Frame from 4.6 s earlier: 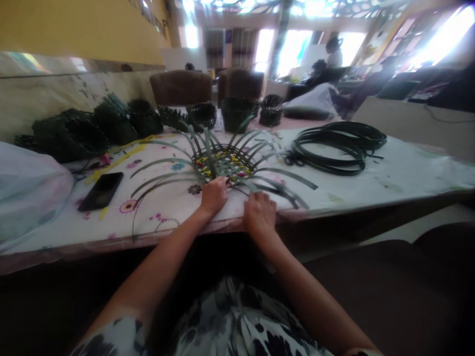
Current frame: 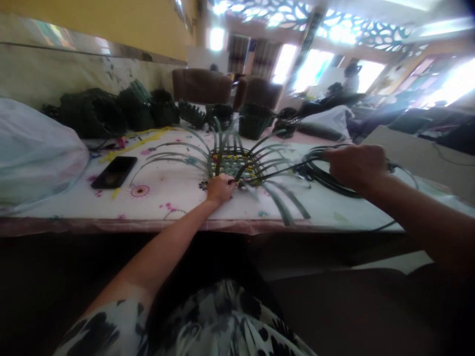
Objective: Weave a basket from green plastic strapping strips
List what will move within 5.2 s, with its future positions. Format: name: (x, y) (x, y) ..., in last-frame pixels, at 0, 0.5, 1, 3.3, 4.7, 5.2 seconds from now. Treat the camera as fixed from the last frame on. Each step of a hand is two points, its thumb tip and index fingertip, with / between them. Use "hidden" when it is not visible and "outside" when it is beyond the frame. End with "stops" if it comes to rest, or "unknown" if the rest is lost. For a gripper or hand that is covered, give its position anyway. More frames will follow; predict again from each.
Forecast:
left hand: (233, 185)/(236, 186) (232, 186)/(237, 185) (233, 183)/(236, 184) (229, 188)/(231, 187) (235, 191)/(245, 180) (210, 192)/(211, 193)
right hand: (333, 162)/(331, 164) (271, 174)/(267, 176) (257, 187)/(254, 188) (242, 194)/(238, 195) unknown

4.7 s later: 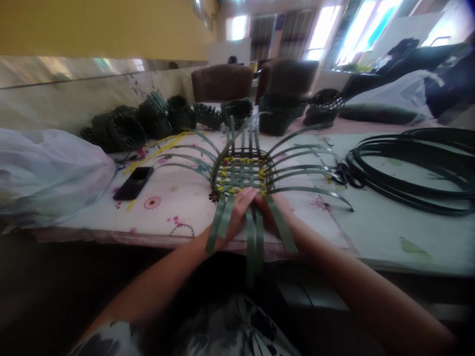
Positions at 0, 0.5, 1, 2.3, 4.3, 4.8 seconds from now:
left hand: (246, 204)/(258, 192) (215, 207)/(217, 207) (218, 193)/(221, 195) (225, 195)/(229, 196) (220, 196)/(221, 191) (241, 208)/(252, 193)

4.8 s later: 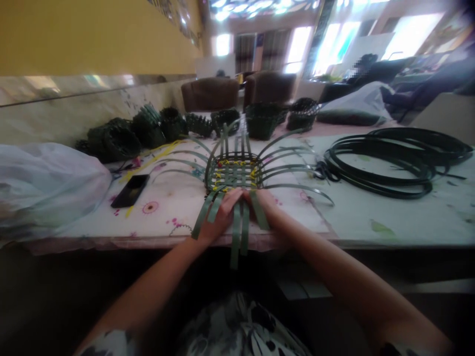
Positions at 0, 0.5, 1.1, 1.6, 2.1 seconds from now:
left hand: (235, 204)/(243, 191) (237, 195)/(243, 195) (243, 198)/(249, 201) (238, 195)/(240, 199) (240, 196)/(244, 197)

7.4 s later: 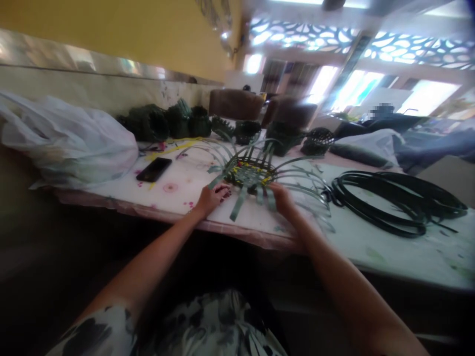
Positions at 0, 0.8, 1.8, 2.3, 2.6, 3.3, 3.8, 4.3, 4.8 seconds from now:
partly woven green strap basket: (248, 174) (246, 157) (254, 166) (255, 164) (255, 162) (250, 162) (251, 164) (253, 163) (249, 165)
left hand: (227, 190)/(231, 189) (224, 187)/(227, 184) (239, 164)/(241, 162) (241, 161)/(240, 159) (229, 154)/(229, 151) (256, 170)/(262, 163) (261, 172)/(264, 169) (265, 176)/(267, 168) (257, 179)/(259, 175)
right hand: (267, 193)/(265, 197) (264, 169)/(264, 169) unknown

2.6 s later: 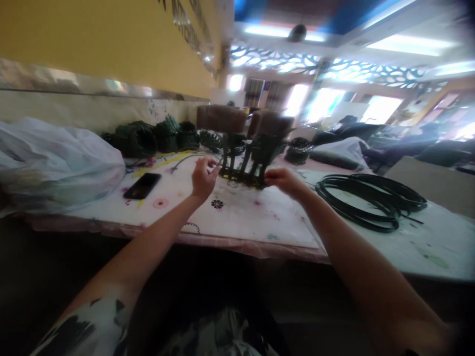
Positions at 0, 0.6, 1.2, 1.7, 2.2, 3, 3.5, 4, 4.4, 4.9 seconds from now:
partly woven green strap basket: (243, 173) (239, 174) (240, 175) (241, 174) (239, 176) (239, 179) (240, 179) (241, 179) (237, 181) (236, 185)
left hand: (218, 167)/(218, 164) (245, 181)/(250, 173) (250, 182)/(253, 180) (254, 186)/(255, 178) (247, 190)/(248, 185) (245, 188)/(244, 185) (242, 188)/(243, 184) (242, 190)/(244, 187) (238, 192)/(241, 188) (243, 191)/(241, 192)
right hand: (263, 182)/(265, 183) (258, 182)/(258, 183) (250, 176)/(252, 179) (252, 177)/(254, 181) (255, 188)/(254, 190) (259, 192)/(257, 193) (260, 190)/(256, 197) (254, 186)/(252, 189) (248, 186)/(246, 190) (245, 189)/(248, 195)

